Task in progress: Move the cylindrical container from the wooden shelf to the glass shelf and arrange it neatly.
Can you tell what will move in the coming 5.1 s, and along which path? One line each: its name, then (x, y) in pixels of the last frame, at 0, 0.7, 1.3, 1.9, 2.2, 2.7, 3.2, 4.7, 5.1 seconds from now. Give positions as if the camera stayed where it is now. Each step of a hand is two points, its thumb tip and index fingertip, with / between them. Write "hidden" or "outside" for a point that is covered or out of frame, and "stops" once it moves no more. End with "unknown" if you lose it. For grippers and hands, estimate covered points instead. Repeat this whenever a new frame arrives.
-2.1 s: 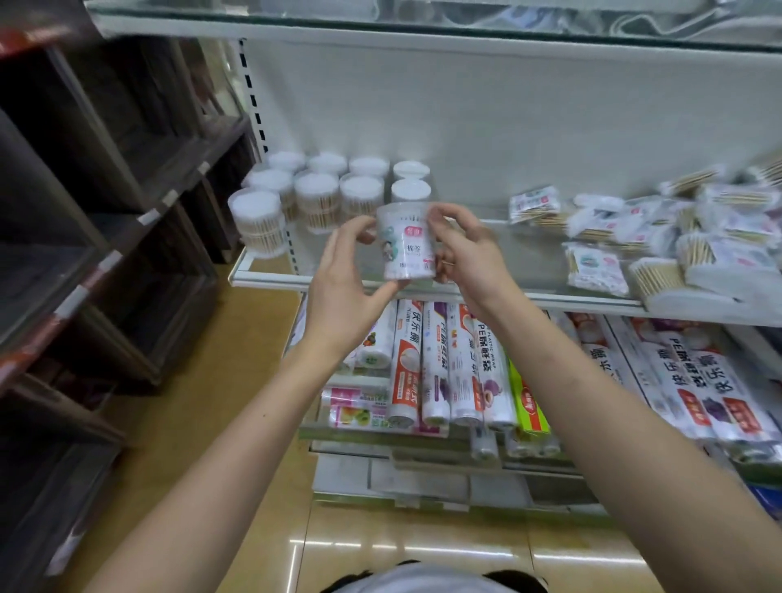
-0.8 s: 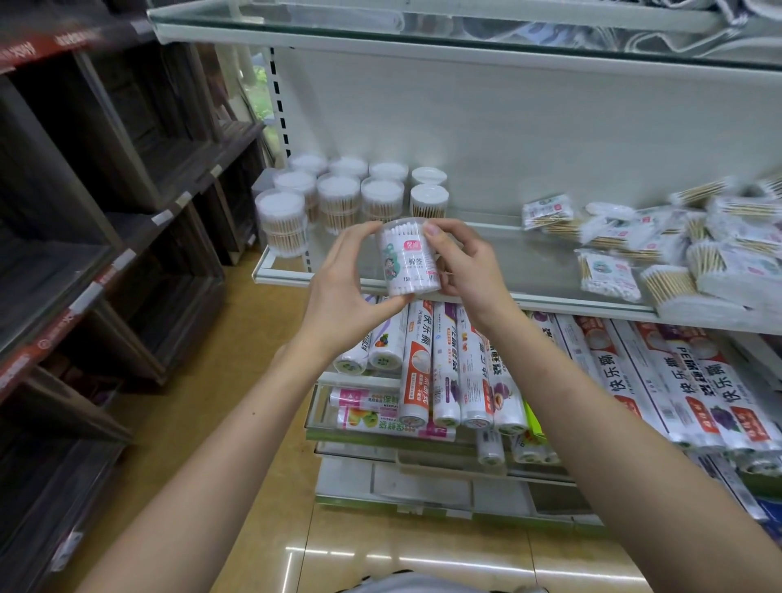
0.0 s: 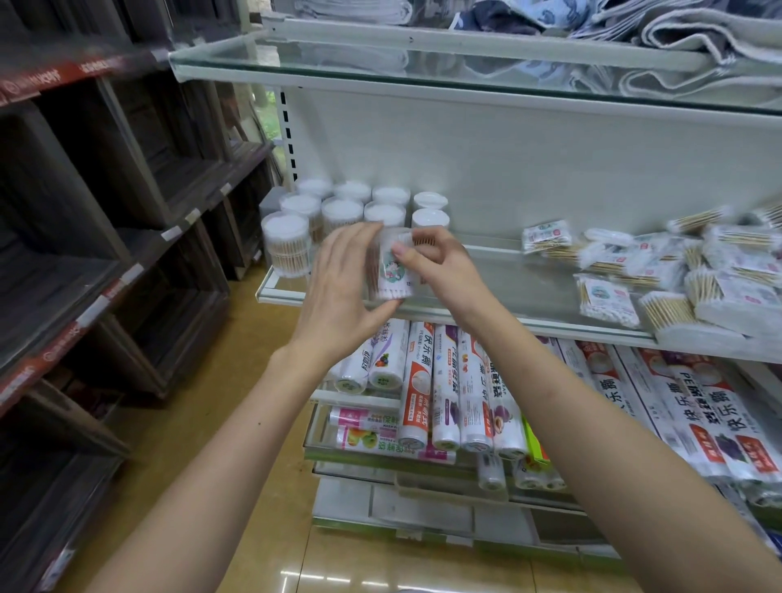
clear round cotton swab tub: (391, 263) (357, 267) (345, 255) (339, 252) (346, 250) (330, 246) stops
clear round cotton swab tub: hidden hidden hidden hidden hidden outside outside outside (775, 190)
left hand: (400, 295)/(373, 225) (347, 300)/(351, 238) (340, 291)/(344, 248) (328, 272)/(335, 233) (331, 251)/(335, 230) (503, 257)/(513, 244) (779, 276)/outside outside (768, 226)/(720, 191)
right hand: (395, 248)/(406, 240) (367, 264)/(361, 236) (367, 266)/(354, 242) (359, 264)/(347, 230) (366, 260)/(349, 233) (551, 261)/(543, 242) outside outside outside

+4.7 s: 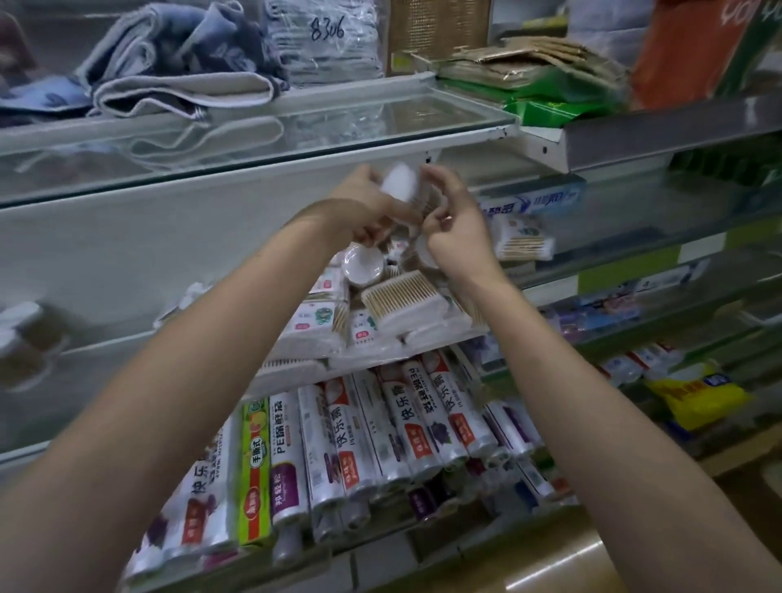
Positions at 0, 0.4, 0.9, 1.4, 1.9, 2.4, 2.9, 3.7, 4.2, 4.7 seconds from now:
clear round cotton swab tub: (404, 187) (271, 223) (55, 304) outside outside outside outside outside outside outside
left hand: (418, 224)/(389, 189) (271, 259)/(250, 231) (72, 339)/(42, 289) outside outside outside outside outside outside outside
right hand: (435, 233)/(423, 173) (274, 219)/(288, 194) (47, 310)/(73, 270) outside outside outside outside outside outside outside

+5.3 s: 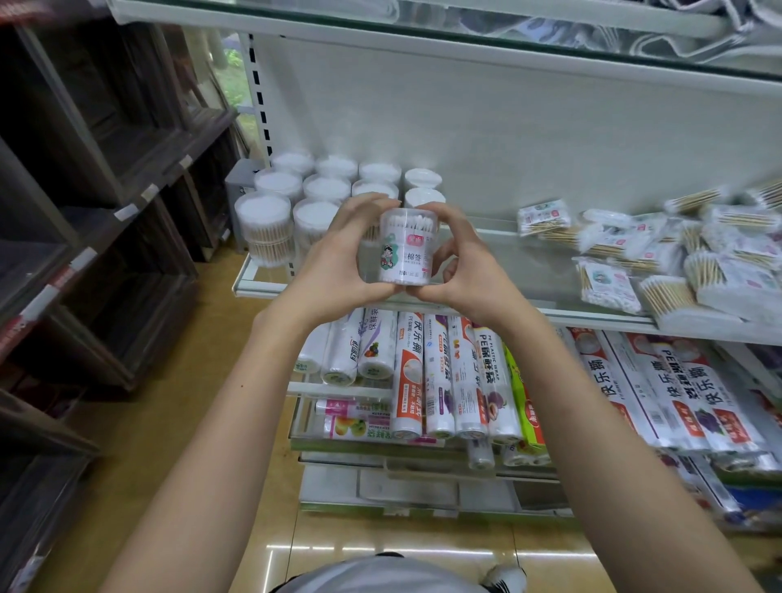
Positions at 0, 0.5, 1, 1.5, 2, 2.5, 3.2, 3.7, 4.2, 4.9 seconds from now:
clear round cotton swab tub: (407, 247) (408, 246) (408, 247) (406, 247) (409, 244) (402, 248) (404, 238) (397, 232) (405, 241) (397, 253)
left hand: (399, 284)/(395, 205) (400, 281)/(397, 202) (399, 281)/(397, 204) (402, 285)/(394, 206) (415, 286)/(392, 204) (374, 206)/(384, 213) (378, 201)/(387, 202) (390, 233)/(394, 203) (404, 244)/(400, 227) (366, 256)/(381, 238)
right hand: (408, 286)/(422, 207) (408, 284)/(423, 209) (416, 285)/(425, 210) (415, 287)/(422, 211) (409, 283)/(419, 211) (405, 282)/(415, 202) (390, 273)/(417, 205) (378, 271)/(408, 215) (388, 280)/(407, 213) (398, 270)/(430, 241)

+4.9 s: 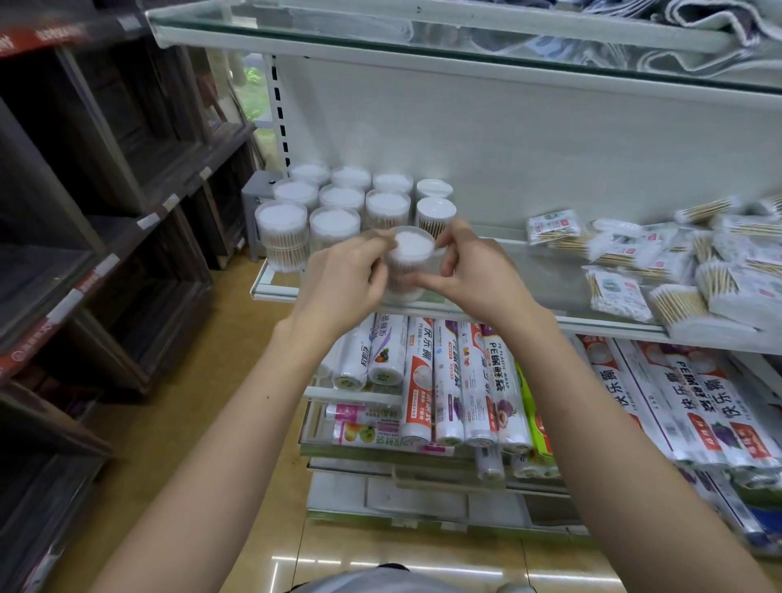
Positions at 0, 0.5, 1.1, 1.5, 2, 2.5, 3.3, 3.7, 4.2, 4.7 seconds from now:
clear round cotton swab tub: (408, 259) (385, 252) (384, 254) (385, 247) (378, 246) stops
small white-lidded cotton swab cylinder: hidden hidden hidden hidden outside outside outside outside (637, 227) (516, 245)
left hand: (379, 261)/(393, 244) (365, 266)/(383, 242) (358, 263)/(372, 230) (369, 255)/(381, 232) (424, 244)/(435, 232) (605, 264)/(623, 234) outside outside (628, 266)/(611, 188) (512, 283)/(500, 212)
right hand: (410, 275)/(441, 247) (417, 274)/(403, 243) (410, 279)/(388, 243) (410, 279)/(391, 241) (463, 260)/(455, 228) (650, 267)/(650, 243) outside outside (636, 216)/(631, 190) (530, 226)/(519, 209)

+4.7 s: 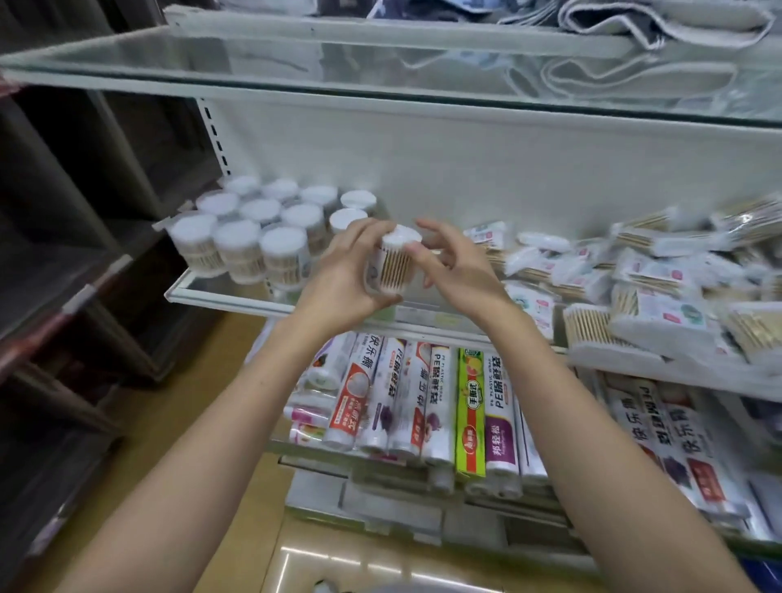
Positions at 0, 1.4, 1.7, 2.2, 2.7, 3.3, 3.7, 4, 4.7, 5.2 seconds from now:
small white-lidded cotton swab cylinder: (396, 259) (407, 269) (410, 284) (407, 270) (410, 267) (408, 270) (419, 259) (404, 260) (410, 264) (408, 267)
left hand: (400, 297)/(388, 226) (399, 301)/(394, 237) (405, 316)/(398, 251) (414, 307)/(394, 252) (413, 307)/(392, 219) (392, 296)/(396, 224) (401, 294)/(406, 241) (413, 296)/(393, 230) (402, 293)/(409, 230) (405, 302)/(403, 237)
right hand: (404, 241)/(412, 223) (418, 305)/(417, 236) (415, 322)/(415, 252) (434, 242)/(419, 267) (427, 256)/(426, 286) (414, 304)/(412, 250) (409, 272)/(422, 258) (417, 287)/(412, 258) (421, 302)/(421, 234) (423, 306)/(420, 241)

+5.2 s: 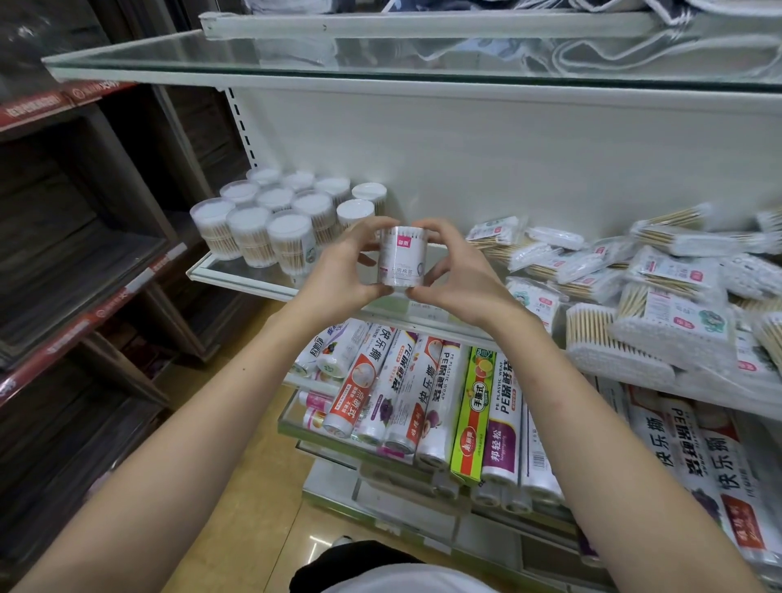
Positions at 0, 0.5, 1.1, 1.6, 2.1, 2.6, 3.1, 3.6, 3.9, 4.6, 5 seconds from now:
small white-lidded cotton swab cylinder: (402, 256) (415, 255) (410, 240) (394, 228) (400, 211) stops
small white-lidded cotton swab cylinder: hidden hidden hidden hidden hidden outside outside outside outside outside (643, 193)
left hand: (396, 290)/(395, 224) (374, 270)/(409, 229) (384, 234)/(406, 207) (366, 216)/(380, 218) (370, 193)/(397, 192) (420, 197)/(444, 188) (644, 238)/(678, 222) outside outside outside (621, 179)/(623, 183)
right hand: (412, 294)/(410, 228) (405, 285)/(418, 226) (415, 240)/(408, 216) (410, 226)/(400, 213) (410, 222)/(404, 196) (457, 216)/(447, 193) (728, 254)/(727, 230) outside outside outside (646, 206)/(668, 177)

